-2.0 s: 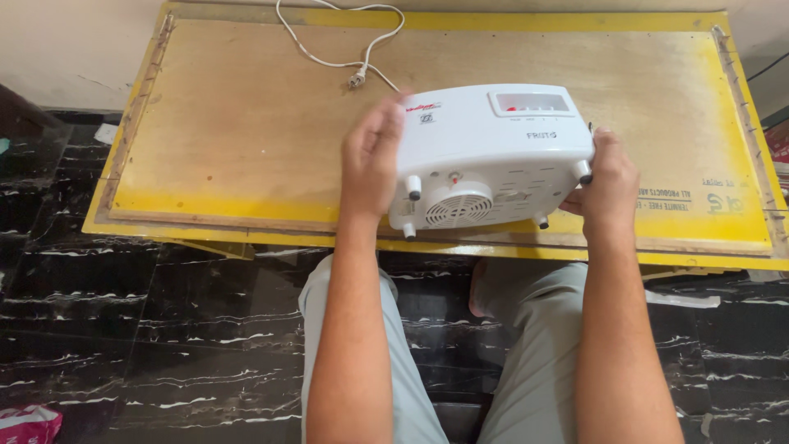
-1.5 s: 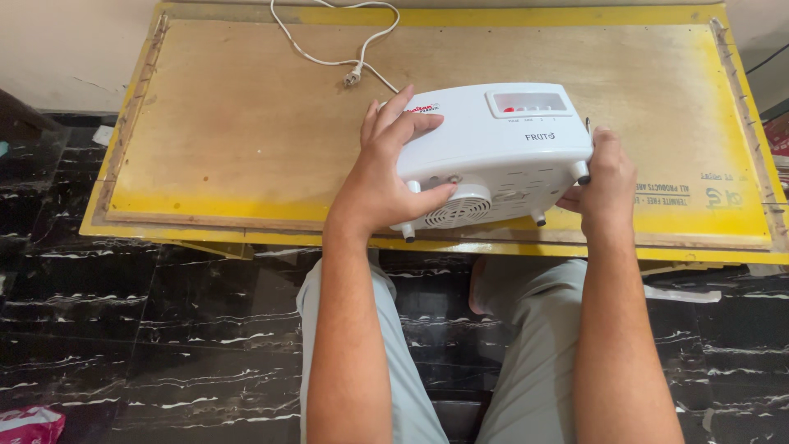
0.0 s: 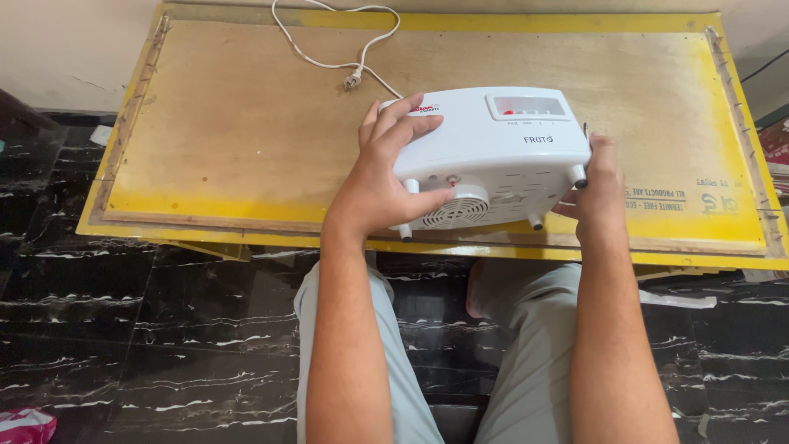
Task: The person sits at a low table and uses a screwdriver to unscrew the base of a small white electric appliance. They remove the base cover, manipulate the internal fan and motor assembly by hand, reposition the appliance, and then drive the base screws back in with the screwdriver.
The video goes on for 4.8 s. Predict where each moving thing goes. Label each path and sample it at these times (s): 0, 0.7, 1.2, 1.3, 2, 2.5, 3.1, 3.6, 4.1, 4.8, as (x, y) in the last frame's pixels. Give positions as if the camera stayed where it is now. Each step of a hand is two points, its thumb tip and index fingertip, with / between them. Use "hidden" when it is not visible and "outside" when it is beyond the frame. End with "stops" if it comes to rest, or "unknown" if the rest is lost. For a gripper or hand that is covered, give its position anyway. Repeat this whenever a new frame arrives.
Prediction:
small white electric appliance: (486, 159) (483, 158) (482, 149) (487, 147) (490, 144) (485, 167) (495, 169) (488, 165) (456, 176) (463, 174)
left hand: (450, 199)/(438, 125) (438, 232)/(415, 99) (439, 186)/(390, 91) (445, 178)/(393, 89) (434, 156)/(390, 90) (415, 128)/(389, 110) (416, 126)/(398, 113) (408, 126)/(398, 108) (374, 128)/(371, 111) (383, 128)/(382, 109)
right hand: (599, 135)/(569, 147) (595, 129)/(558, 137) (596, 124)/(554, 130) (595, 124)/(553, 128) (616, 120)/(560, 105) (596, 122)/(556, 137) (603, 125)/(559, 142) (588, 129)/(558, 141) (570, 152)/(545, 162) (572, 157)/(548, 163)

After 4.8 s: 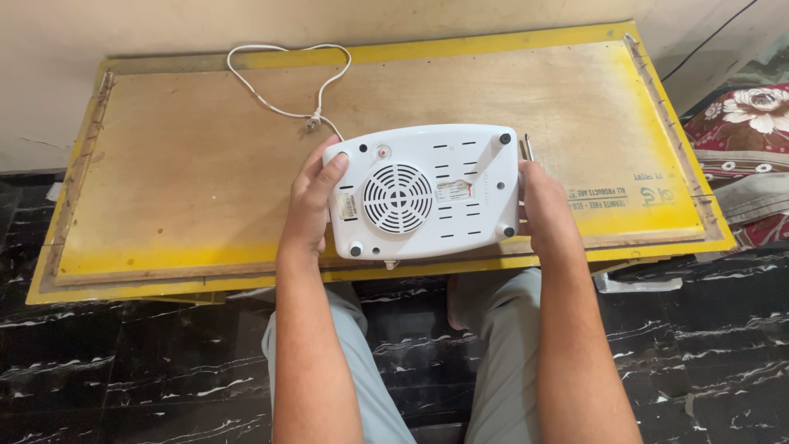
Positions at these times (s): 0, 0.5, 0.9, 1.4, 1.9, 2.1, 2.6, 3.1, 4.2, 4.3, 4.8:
small white electric appliance: (424, 192) (431, 191) (438, 188) (437, 189) (432, 190) (433, 189) (436, 190) (439, 195) (452, 194) stops
red-handled screwdriver: (528, 150) (539, 175) (543, 182) (548, 173) (576, 151) (591, 136) (579, 96) (445, 125) (402, 154) (404, 154) (386, 151)
left hand: (340, 159)/(338, 139) (315, 142)/(344, 143) (350, 148)/(353, 138) (349, 146)/(354, 136) (362, 154)/(353, 140) (375, 161)/(357, 138) (372, 168)/(364, 138) (383, 173)/(377, 140) (396, 164)/(389, 143) (397, 164)/(388, 143) (392, 160)/(387, 143)
right hand: (524, 164)/(505, 172) (534, 183)/(551, 189) (543, 201)/(565, 194) (546, 186)/(556, 195) (584, 144)/(603, 140) (605, 129)/(631, 122) (600, 108)/(672, 76) (460, 130)/(499, 82) (393, 163)/(423, 131) (393, 163)/(420, 134) (396, 161)/(397, 133)

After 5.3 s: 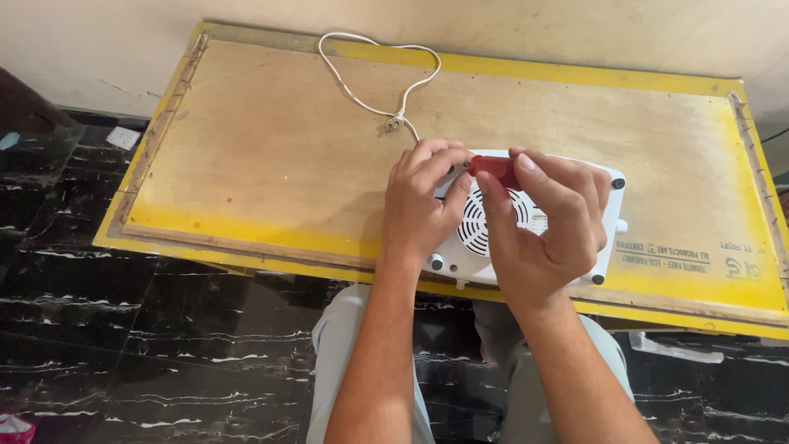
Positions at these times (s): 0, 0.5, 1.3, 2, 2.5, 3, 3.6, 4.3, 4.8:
left hand: (470, 176)/(468, 158) (467, 175)/(467, 158) (467, 165)/(466, 152) (472, 170)/(476, 146) (465, 172)/(464, 158) (474, 168)/(477, 151) (463, 175)/(464, 158) (451, 171)/(454, 158) (459, 171)/(479, 148)
right hand: (483, 171)/(518, 162) (494, 169)/(506, 161) (492, 173)/(500, 168) (478, 172)/(501, 173) (463, 182)/(505, 172) (481, 177)/(519, 166) (456, 177)/(498, 151) (459, 181)/(481, 153) (469, 181)/(503, 159)

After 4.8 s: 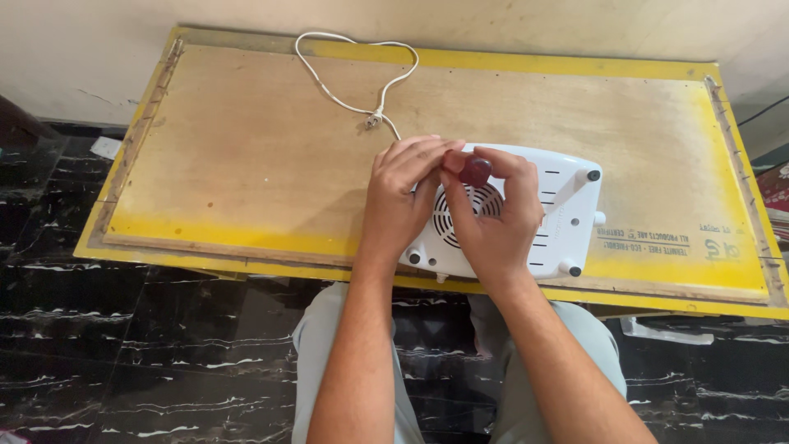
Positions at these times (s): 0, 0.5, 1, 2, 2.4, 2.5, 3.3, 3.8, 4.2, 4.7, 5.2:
left hand: (440, 166)/(457, 142) (445, 167)/(441, 149) (442, 164)/(446, 147) (445, 167)/(442, 151) (440, 164)/(443, 148) (445, 162)/(442, 149) (443, 163)/(442, 150) (439, 168)/(451, 144) (446, 163)/(439, 148) (448, 165)/(449, 148) (449, 170)/(447, 151)
right hand: (449, 175)/(481, 151) (449, 178)/(463, 161) stops

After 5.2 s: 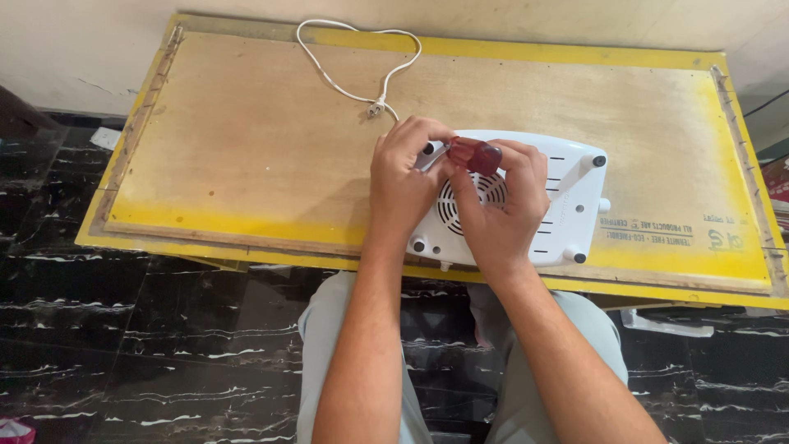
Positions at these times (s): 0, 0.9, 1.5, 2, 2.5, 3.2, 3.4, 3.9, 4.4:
red-handled screwdriver: (475, 155) (480, 152) (478, 149) (478, 149) (482, 153) (477, 152) (479, 151) (480, 153) (551, 152)
left hand: (451, 159)/(450, 140) (454, 155)/(449, 137) (453, 150)/(451, 135) (451, 152)/(464, 131) (455, 161)/(458, 135) (457, 152)/(451, 136) (453, 153)/(469, 131) (457, 156)/(454, 132) (477, 160)/(465, 132)
right hand: (454, 164)/(468, 146) (454, 161)/(470, 145) (453, 162)/(470, 143) (462, 159)/(471, 140) (456, 161)/(471, 143) (459, 161)/(471, 148) (458, 159)/(472, 147) (457, 160)/(476, 142) (513, 155)/(541, 128)

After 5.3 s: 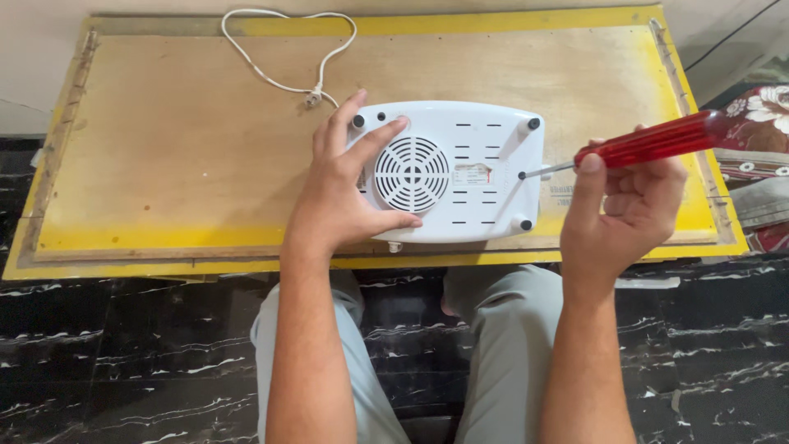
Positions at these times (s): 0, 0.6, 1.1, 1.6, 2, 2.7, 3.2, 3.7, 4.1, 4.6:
small white electric appliance: (444, 171) (451, 164) (455, 161) (454, 159) (444, 163) (424, 161) (425, 159) (427, 158) (430, 156) (433, 155)
red-handled screwdriver: (626, 148) (593, 149) (596, 150) (596, 145) (584, 156) (557, 161) (555, 159) (563, 151) (569, 150) (574, 148)
left hand: (412, 229)/(403, 126) (426, 221)/(411, 119) (432, 215)/(416, 119) (434, 212)/(414, 116) (386, 144)/(323, 121) (351, 144)/(347, 131) (353, 146)/(347, 131) (356, 143)/(346, 129) (360, 141)/(344, 128) (363, 141)/(346, 128)
right hand: (593, 154)/(631, 145) (550, 154)/(576, 155) (536, 155)/(552, 157) (541, 157)/(540, 147) (531, 160)/(542, 156) (507, 161)/(518, 160) (504, 156)/(518, 159) (513, 154)/(516, 144) (520, 155)/(528, 150) (518, 155)/(532, 145)

